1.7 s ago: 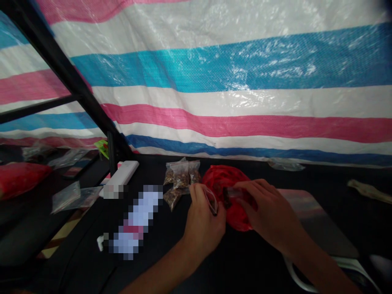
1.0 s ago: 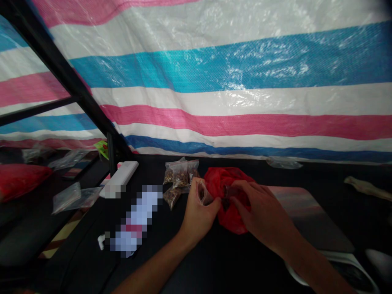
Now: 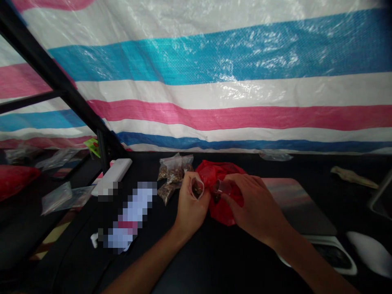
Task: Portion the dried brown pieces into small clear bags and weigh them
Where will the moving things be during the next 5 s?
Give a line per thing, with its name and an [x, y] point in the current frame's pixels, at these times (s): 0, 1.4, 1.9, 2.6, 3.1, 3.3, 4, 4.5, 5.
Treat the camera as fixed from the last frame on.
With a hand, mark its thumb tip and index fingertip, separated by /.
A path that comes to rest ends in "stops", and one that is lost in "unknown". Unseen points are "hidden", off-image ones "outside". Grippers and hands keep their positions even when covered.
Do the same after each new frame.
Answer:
small clear zip bag of brown pieces: [197, 189] [196, 187] [201, 192] [194, 187] [193, 186] [193, 187] [202, 198] [199, 188] [207, 194]
small clear plastic cup: [222, 188] [227, 210] [230, 185] [231, 186] [227, 187] [227, 188] [229, 190] [235, 178] [217, 193]
left hand: [209, 187]/[202, 186] [209, 190]/[199, 184] [208, 198]/[206, 190] [206, 193]/[199, 184] [207, 187]/[200, 183] [207, 187]/[201, 182] [215, 191]/[213, 180] [211, 183]/[207, 180] [216, 199]/[215, 190]
right hand: [226, 192]/[223, 184] [228, 216]/[221, 209] [236, 186]/[230, 178] [238, 190]/[232, 183] [233, 197]/[231, 192] [232, 195]/[231, 191] [233, 194]/[226, 186] [237, 183]/[234, 173] [223, 200]/[210, 185]

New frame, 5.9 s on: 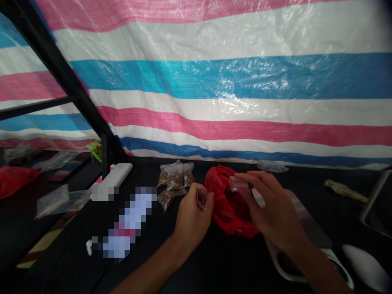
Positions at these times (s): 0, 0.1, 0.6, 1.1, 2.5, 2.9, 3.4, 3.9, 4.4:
small clear zip bag of brown pieces: [202, 199] [196, 197] [202, 199] [200, 201] [198, 198] [202, 199] [198, 197] [197, 196] [195, 194]
small clear plastic cup: [238, 184] [240, 185] [228, 204] [224, 208] [226, 204] [228, 204] [222, 203] [228, 204] [229, 199]
red plastic bag: [230, 201] [230, 201] [225, 201] [222, 201] [218, 202] [223, 201] [220, 199] stops
left hand: [211, 194]/[207, 196] [204, 188]/[201, 191] [217, 202]/[201, 193] [213, 201]/[201, 192] [212, 203]/[202, 191] [218, 204]/[208, 191] [210, 200]/[203, 189] [211, 196]/[200, 184] [210, 199]/[200, 182]
right hand: [241, 190]/[235, 178] [242, 188]/[236, 179] [234, 207]/[221, 200] [230, 211]/[217, 203] [230, 207]/[224, 197] [227, 209]/[224, 197] [226, 210]/[220, 199] [230, 211]/[224, 200] [232, 205]/[227, 194]

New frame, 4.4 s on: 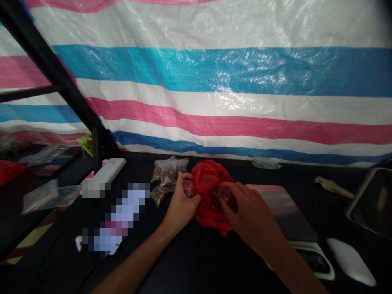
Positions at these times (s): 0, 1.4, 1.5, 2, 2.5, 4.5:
red plastic bag: [212, 194] [214, 197] [214, 198] [213, 199] [214, 204] [211, 201]
left hand: [203, 194]/[194, 178] [196, 190]/[193, 179] [197, 189]/[194, 179] [201, 188]/[195, 182] [200, 195]/[200, 190] unknown

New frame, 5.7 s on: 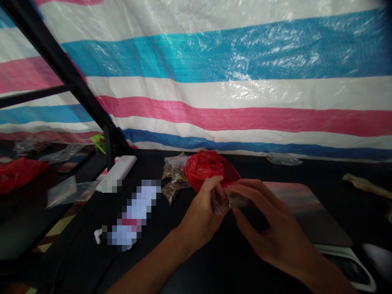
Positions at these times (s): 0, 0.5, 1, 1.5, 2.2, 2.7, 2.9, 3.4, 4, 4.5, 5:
small clear zip bag of brown pieces: [219, 201] [219, 202] [221, 205] [218, 204] [203, 191] [212, 196] [202, 188] [203, 188] [196, 185] stops
small clear plastic cup: [236, 198] [227, 200] [228, 206] [238, 191] [228, 193] [231, 191] [231, 191] [231, 192] [225, 195] stops
red plastic bag: [210, 172] [210, 172] [210, 172] [210, 172] [230, 189] [230, 193] [227, 186] [228, 190] [228, 194] [229, 195] [231, 198]
left hand: [227, 206]/[224, 180] [232, 206]/[226, 192] [234, 214]/[227, 193] [235, 203]/[229, 204] [210, 184]/[206, 189] [209, 198]/[213, 195] [199, 188]/[203, 184] [209, 192]/[206, 185] [206, 186]/[201, 177] [211, 192]/[206, 178] [213, 186]/[206, 177]
right hand: [238, 207]/[227, 189] [240, 203]/[222, 193] [238, 210]/[222, 202] [241, 197]/[238, 183] [230, 197]/[226, 186] [235, 194]/[228, 183] [243, 196]/[229, 187] [236, 198]/[228, 188] [231, 199]/[221, 188] [232, 201]/[223, 189] [229, 199]/[226, 189]

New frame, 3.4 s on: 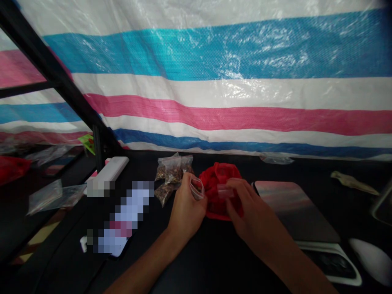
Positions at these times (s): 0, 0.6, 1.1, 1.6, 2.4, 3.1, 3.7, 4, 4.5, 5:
small clear zip bag of brown pieces: [197, 189] [190, 186] [192, 186] [192, 184] [200, 190] [207, 198] [198, 200] [210, 198] [222, 202] [296, 209]
small clear plastic cup: [225, 192] [220, 196] [220, 194] [221, 193] [226, 188] [232, 186] [227, 188] [224, 189] [220, 190] [217, 190]
red plastic bag: [221, 190] [222, 194] [223, 196] [224, 199] [227, 206] [227, 206] [221, 196] [219, 191] [221, 196] [221, 196]
left hand: [204, 193]/[200, 186] [200, 186]/[195, 178] [205, 193]/[200, 178] [207, 187]/[200, 178] [205, 186]/[204, 176] [215, 193]/[213, 185] [205, 191]/[203, 189] [219, 204]/[216, 191] [230, 218]/[217, 179] [221, 212]/[230, 195]
right hand: [230, 198]/[222, 188] [226, 200]/[215, 189] [226, 202]/[218, 189] [224, 199]/[220, 189] [226, 198]/[226, 185] [234, 194]/[231, 183] [228, 201]/[222, 191] [226, 204]/[217, 185] [240, 193]/[236, 190] [282, 183]/[288, 196]

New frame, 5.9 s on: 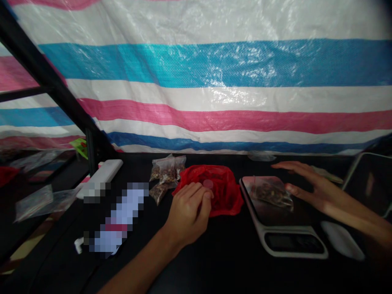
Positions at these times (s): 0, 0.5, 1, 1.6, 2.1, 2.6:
small clear zip bag of brown pieces: [271, 194] [271, 194] [253, 185] [234, 185] [271, 198] [271, 198]
left hand: [207, 194]/[213, 202] [196, 186]/[202, 197] [198, 188]/[203, 200] [199, 188]/[204, 201] [199, 189]/[205, 202] [192, 191]/[200, 203]
right hand: [283, 185]/[274, 168] [272, 194]/[264, 173] [245, 191]/[236, 177] [230, 190]/[219, 175] [282, 187]/[274, 169] [298, 176]/[290, 169]

